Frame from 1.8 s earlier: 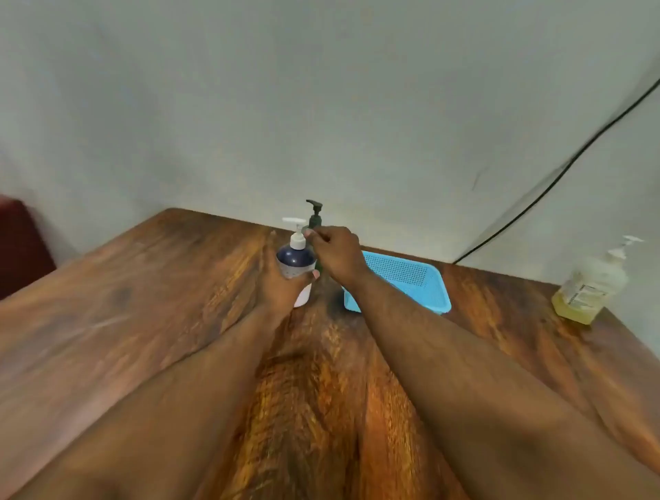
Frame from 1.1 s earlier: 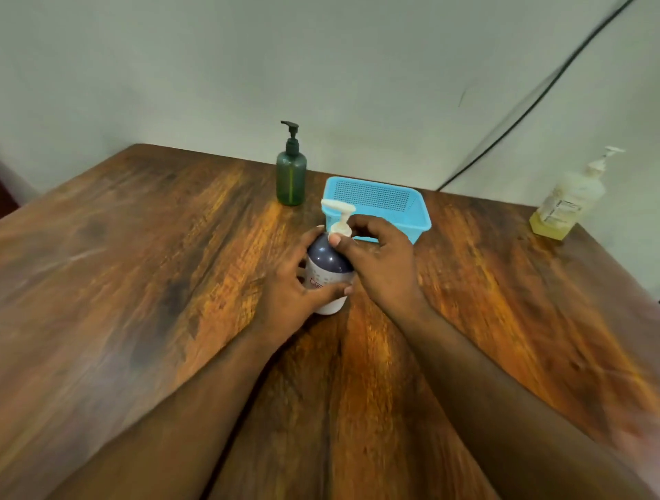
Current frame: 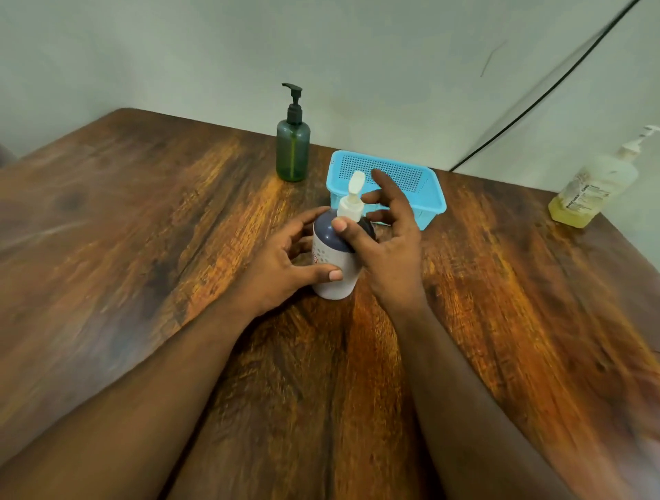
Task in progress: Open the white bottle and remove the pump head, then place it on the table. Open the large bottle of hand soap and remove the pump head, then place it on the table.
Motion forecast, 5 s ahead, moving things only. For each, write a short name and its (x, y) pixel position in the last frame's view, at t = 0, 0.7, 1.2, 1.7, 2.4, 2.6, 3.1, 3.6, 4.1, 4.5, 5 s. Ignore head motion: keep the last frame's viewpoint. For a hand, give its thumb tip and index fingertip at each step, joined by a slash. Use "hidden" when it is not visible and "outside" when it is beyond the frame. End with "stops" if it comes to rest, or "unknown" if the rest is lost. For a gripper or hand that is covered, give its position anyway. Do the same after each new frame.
white pump head with straight tube: (351, 206) (352, 203) (354, 200) (394, 144) (452, 222) (400, 278) (389, 296) (386, 302) stops
left hand: (338, 273)/(328, 211) (337, 272)/(328, 212) (340, 273)/(328, 212) (339, 272)/(330, 210) (340, 280)/(321, 206) (344, 286)/(326, 207) (353, 281)/(315, 206) (496, 309)/(491, 282) (546, 296)/(530, 240) (522, 277)/(524, 225) (524, 274)/(524, 226)
right hand: (341, 215)/(370, 173) (357, 216)/(369, 192) (349, 206)/(372, 172) (393, 152)/(408, 130) (453, 247)/(475, 218) (414, 304)/(406, 291) (410, 317)/(395, 301) (499, 291)/(493, 269) (560, 255)/(569, 238) (591, 218)/(623, 199) (573, 194)/(588, 189)

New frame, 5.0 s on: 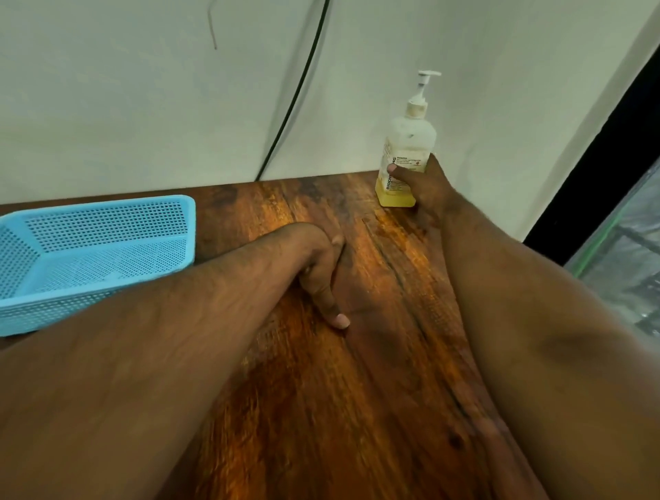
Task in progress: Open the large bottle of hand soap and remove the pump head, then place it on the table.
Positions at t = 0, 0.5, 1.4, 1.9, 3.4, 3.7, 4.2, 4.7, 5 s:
large translucent bottle of yellow soap: (405, 162) (390, 202) (187, 478) (194, 464) (189, 466) (184, 468) (192, 454) (209, 430) (209, 430)
white pump head with curved tube: (417, 106) (399, 131) (135, 388) outside outside (4, 476) (1, 475) (31, 230) hidden
left hand: (345, 309)/(339, 233) (351, 317)/(339, 226) outside/(147, 380) outside/(137, 363) outside/(141, 367) outside/(146, 371) outside/(154, 367) outside/(164, 364) outside/(166, 366)
right hand: (382, 175)/(402, 160) (356, 204)/(389, 185) unknown

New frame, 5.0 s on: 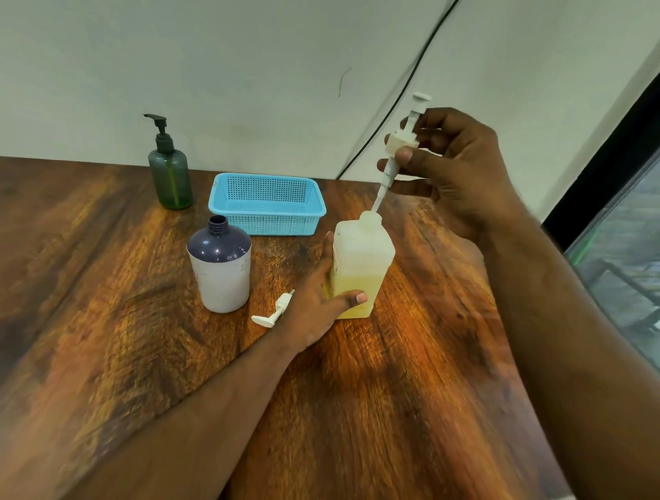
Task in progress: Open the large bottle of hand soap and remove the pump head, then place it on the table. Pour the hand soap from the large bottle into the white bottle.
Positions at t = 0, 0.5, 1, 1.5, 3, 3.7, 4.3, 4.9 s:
large translucent bottle of yellow soap: (360, 267) (360, 268) (360, 269) (359, 269) (358, 269) (313, 238) (288, 231) (286, 222)
white pump head with curved tube: (402, 144) (427, 136) (462, 125) (493, 191) (389, 298) stops
left hand: (365, 293)/(338, 243) (368, 291)/(336, 240) (367, 291)/(338, 242) (368, 290)/(339, 242) (320, 275)/(316, 235) (226, 256)/(203, 214) (221, 258)/(203, 217) (220, 258)/(202, 216)
right hand: (402, 155)/(407, 127) (423, 140)/(435, 120) (447, 138)/(468, 112) (477, 204)/(522, 188) (355, 285)/(376, 230) (301, 245)/(312, 199) (275, 240)/(274, 178) (272, 237)/(264, 169)

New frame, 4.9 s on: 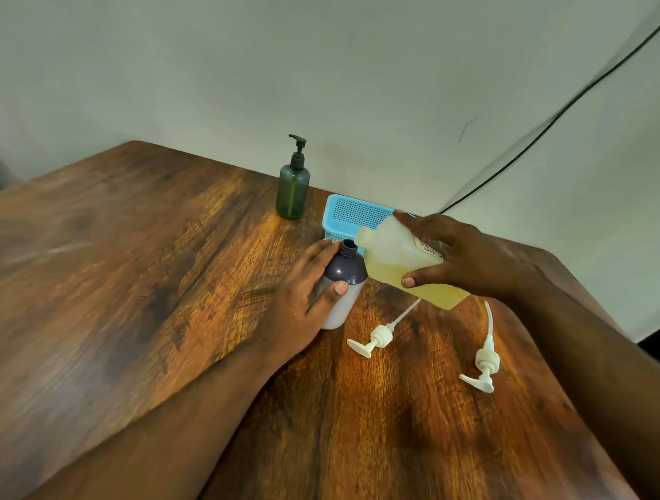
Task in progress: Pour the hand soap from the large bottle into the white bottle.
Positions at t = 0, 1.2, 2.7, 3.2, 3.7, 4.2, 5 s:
left hand: (342, 280)/(334, 237) (342, 280)/(334, 238) (342, 279)/(333, 237) (342, 280)/(334, 236) (344, 283)/(334, 237) (343, 302)/(316, 226) (350, 301)/(312, 220)

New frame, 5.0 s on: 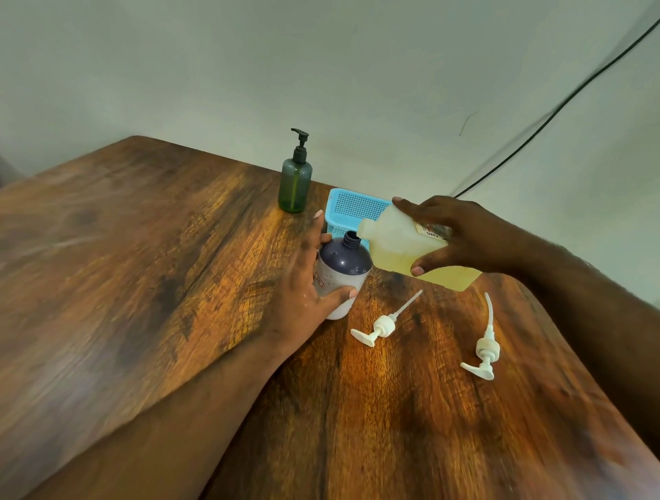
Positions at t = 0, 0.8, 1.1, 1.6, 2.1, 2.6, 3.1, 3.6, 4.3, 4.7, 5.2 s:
left hand: (354, 292)/(317, 212) (348, 295)/(297, 215) (354, 293)/(308, 214) (351, 279)/(332, 233) (318, 261)/(323, 232) stops

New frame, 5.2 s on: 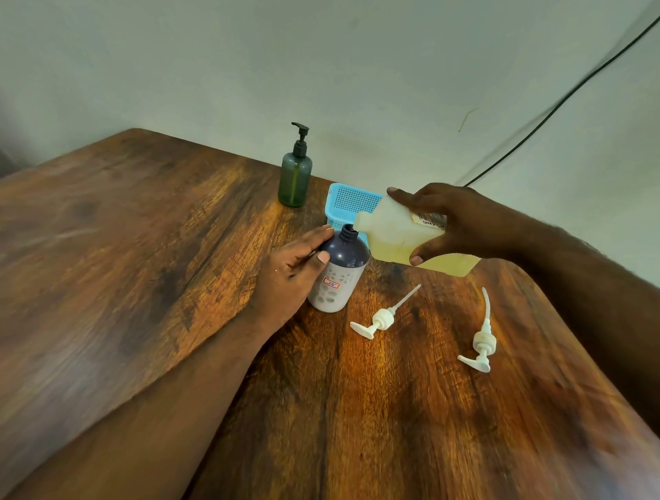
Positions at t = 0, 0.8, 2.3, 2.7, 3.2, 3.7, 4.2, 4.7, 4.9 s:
large translucent bottle of yellow soap: (418, 236) (418, 234) (419, 233) (419, 234) (419, 233) (419, 233) (418, 238) (415, 252) (415, 266)
right hand: (405, 250)/(392, 182) (406, 249)/(390, 181) (408, 248)/(391, 180) (407, 249)/(391, 181) (408, 249)/(391, 179) (407, 248)/(391, 180) (406, 255)/(394, 185) (405, 262)/(408, 194) (406, 276)/(417, 212)

